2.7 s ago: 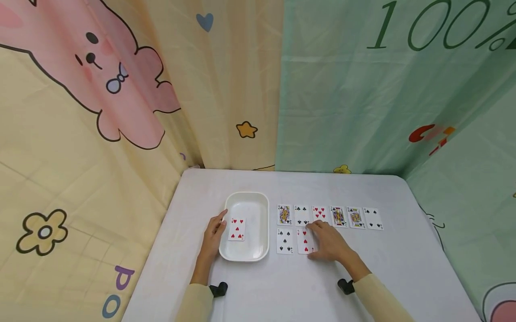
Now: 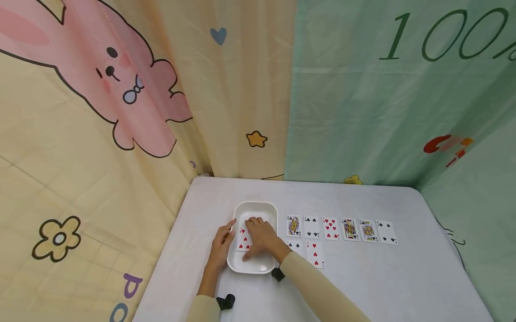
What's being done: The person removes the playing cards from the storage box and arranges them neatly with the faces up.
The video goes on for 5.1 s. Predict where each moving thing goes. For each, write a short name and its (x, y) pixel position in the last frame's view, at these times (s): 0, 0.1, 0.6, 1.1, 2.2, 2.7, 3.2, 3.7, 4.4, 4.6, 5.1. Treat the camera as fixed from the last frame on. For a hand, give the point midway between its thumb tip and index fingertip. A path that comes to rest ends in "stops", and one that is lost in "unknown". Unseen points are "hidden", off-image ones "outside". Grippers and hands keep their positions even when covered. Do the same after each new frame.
five of hearts card: (244, 239) (244, 239) (244, 240) (244, 240) (248, 237) (255, 231) (269, 228) (299, 224) (331, 239) (335, 245) (338, 256)
right hand: (241, 241) (241, 241) (241, 241) (241, 242) (246, 238) (253, 232) (267, 228) (298, 225) (332, 240) (335, 246) (338, 256)

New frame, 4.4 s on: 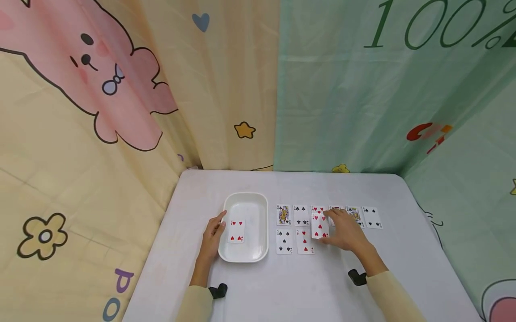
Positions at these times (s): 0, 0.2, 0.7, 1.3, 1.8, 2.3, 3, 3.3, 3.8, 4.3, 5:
five of hearts card: (320, 225) (324, 231) (327, 241) (325, 241) stops
right hand: (321, 228) (324, 233) (327, 243) (325, 243) (325, 239) (315, 221) (283, 209) (268, 209) (243, 219) (234, 228) (232, 234)

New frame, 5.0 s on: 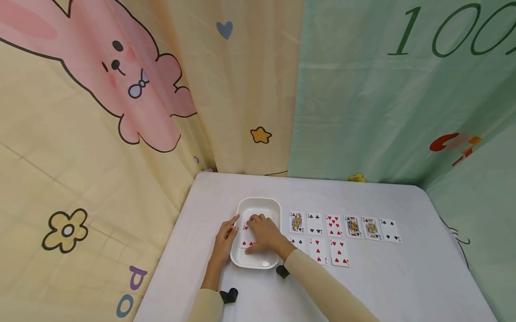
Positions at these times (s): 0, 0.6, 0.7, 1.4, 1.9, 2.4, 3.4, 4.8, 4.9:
four of hearts card: (248, 236) (248, 237) (248, 236) (255, 232) (269, 223) (301, 225) (352, 239) (362, 254) (362, 254)
right hand: (244, 239) (244, 238) (244, 238) (250, 232) (267, 224) (298, 226) (350, 240) (358, 247) (356, 241)

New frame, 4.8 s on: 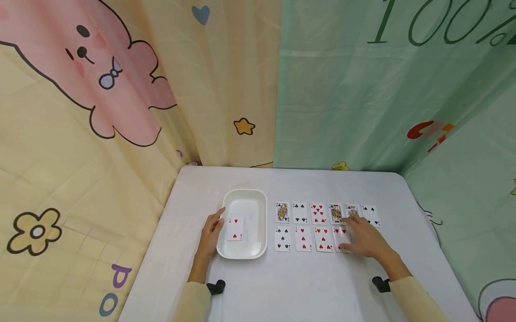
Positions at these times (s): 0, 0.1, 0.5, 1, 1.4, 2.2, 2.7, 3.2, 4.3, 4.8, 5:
two of hearts card: (235, 229) (235, 229) (235, 229) (235, 229) (235, 229) (234, 230) (234, 231) (234, 233) (265, 216) (296, 216) (308, 217)
right hand: (340, 234) (338, 229) (317, 215) (278, 209) (249, 212) (230, 235) (233, 234) (233, 233) (266, 217) (298, 217) (310, 219)

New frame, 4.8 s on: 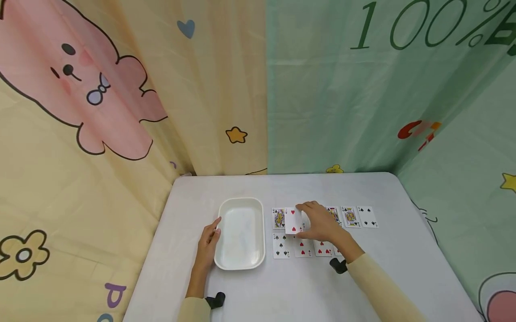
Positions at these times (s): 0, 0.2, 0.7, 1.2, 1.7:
two of hearts card: (293, 221) (306, 222) (337, 227) (356, 238) (359, 241)
right hand: (295, 222) (307, 223) (340, 229) (359, 240) (362, 244)

